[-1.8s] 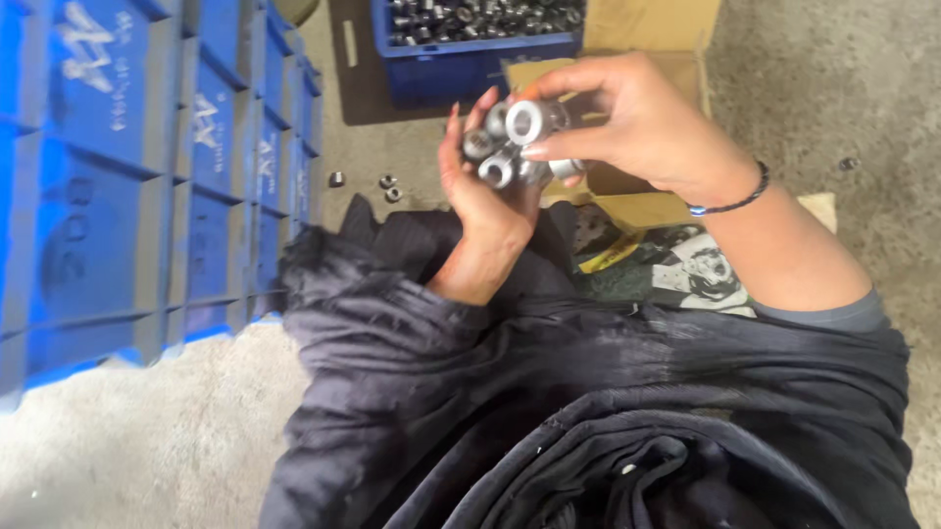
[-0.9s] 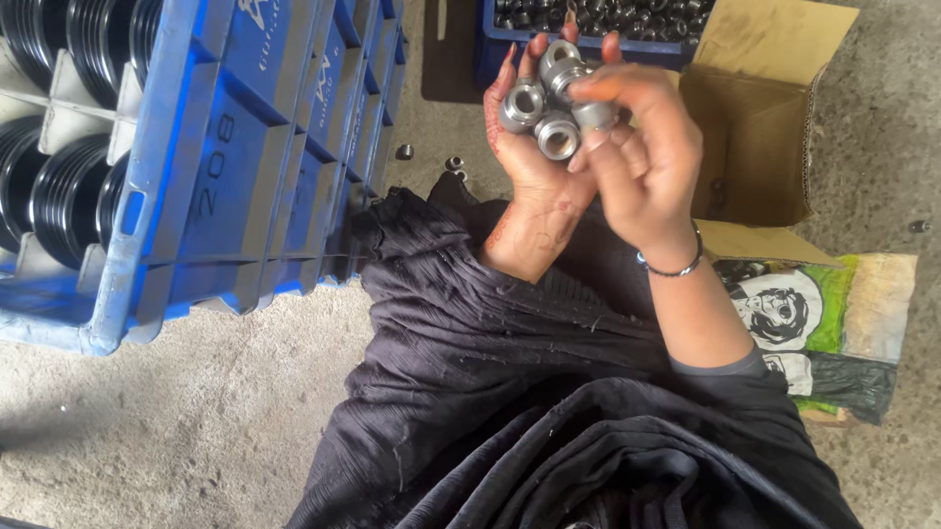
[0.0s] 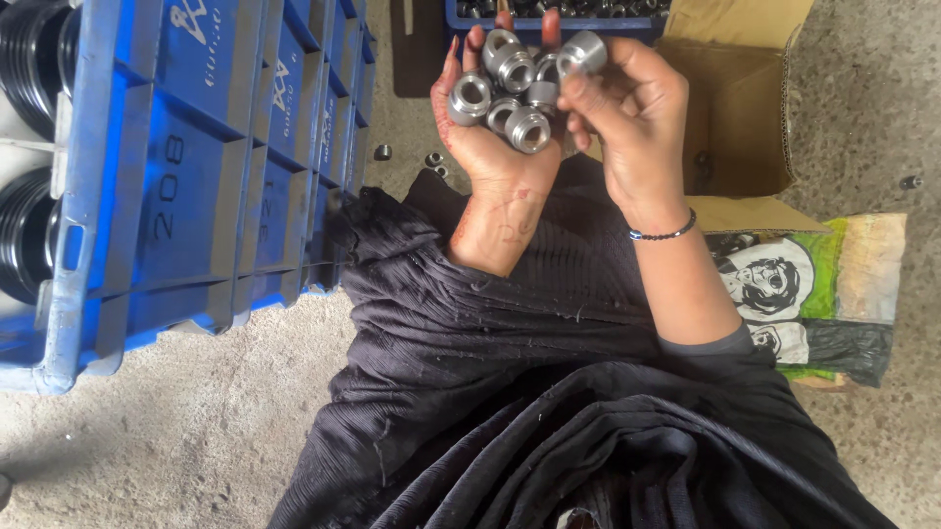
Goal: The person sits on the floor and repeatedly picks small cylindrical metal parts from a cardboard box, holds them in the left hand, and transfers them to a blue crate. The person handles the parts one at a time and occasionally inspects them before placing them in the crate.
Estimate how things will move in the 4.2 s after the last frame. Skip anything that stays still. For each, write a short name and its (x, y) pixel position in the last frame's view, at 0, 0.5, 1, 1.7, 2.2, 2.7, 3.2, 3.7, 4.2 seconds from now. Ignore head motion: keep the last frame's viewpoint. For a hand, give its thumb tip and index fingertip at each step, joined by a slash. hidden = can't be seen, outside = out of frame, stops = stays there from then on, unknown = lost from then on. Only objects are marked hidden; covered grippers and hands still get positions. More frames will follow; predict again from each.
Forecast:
handful of cylindrical metal parts: (503, 90) (502, 99) (505, 94) (530, 112) (519, 109) (520, 108) (517, 98) (502, 88) (499, 85)
cylindrical steel bushing: (582, 54) (626, 47) (641, 43) (661, 46) (658, 47) (656, 76) (625, 70) hidden hidden
cylindrical steel bushing: (526, 129) (522, 134) (522, 130) (547, 151) (536, 147) (539, 143) (537, 139) (525, 135) (551, 141)
left hand: (445, 62)/(475, 39) (443, 66)/(472, 51) (444, 56)/(474, 45) (472, 77)/(504, 62) (461, 73)/(496, 62) (462, 69)/(496, 58) (454, 63)/(486, 46) (441, 61)/(476, 42) (435, 63)/(472, 46)
right hand: (569, 86)/(576, 70) (600, 77)/(593, 42) (616, 68)/(604, 35) (623, 69)/(629, 30) (621, 71)/(624, 41) (624, 104)/(620, 67) (643, 58)/(607, 67) (539, 131)/(533, 103) (546, 175)/(552, 153)

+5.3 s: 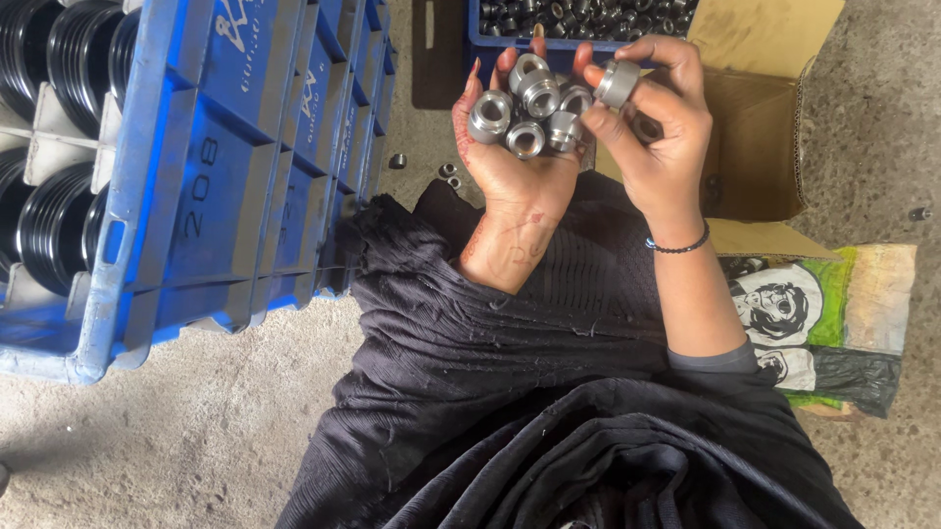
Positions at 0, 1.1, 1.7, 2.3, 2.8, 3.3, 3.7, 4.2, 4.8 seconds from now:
cylindrical steel bushing: (617, 84) (624, 86) (621, 116) (623, 117) (674, 98) (674, 96) (673, 90) (661, 110) (631, 130)
cylindrical steel bushing: (565, 131) (562, 128) (553, 124) (562, 135) (622, 94) (616, 92) (614, 90) (675, 70) (642, 88)
left hand: (466, 81)/(507, 60) (462, 79)/(502, 60) (451, 73)/(494, 62) (447, 75)/(488, 57) (465, 78)/(505, 59) (465, 77)/(511, 56) (466, 78)/(511, 58) (468, 74)/(507, 65) (459, 74)/(504, 61)
right hand: (581, 115)/(595, 79) (596, 104)/(602, 87) (574, 119)/(574, 100) (545, 165)/(569, 140) (591, 116)/(602, 97) (589, 121)/(604, 107) (591, 120)/(611, 112) (729, 62)/(701, 42) (548, 138)/(584, 104)

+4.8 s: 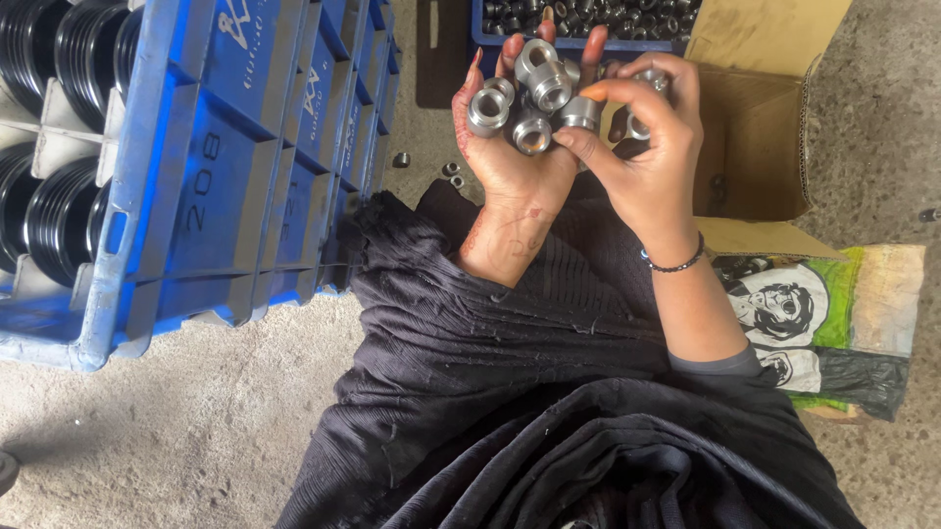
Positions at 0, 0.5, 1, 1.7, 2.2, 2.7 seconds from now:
cylindrical steel bushing: (651, 84) (647, 91) (674, 82) (670, 73) (672, 60) (648, 96)
cylindrical steel bushing: (581, 113) (589, 111) (619, 89) (616, 84) (624, 73) (629, 61)
left hand: (468, 68)/(514, 55) (463, 62)/(508, 47) (471, 62)/(523, 41) (475, 63)/(524, 46) (484, 56)/(535, 44) (487, 58)/(536, 48)
right hand: (555, 133)/(593, 99) (565, 137)/(591, 122) (587, 115)/(608, 99) (585, 114)/(613, 100) (639, 81)/(623, 85) (677, 45)/(636, 61)

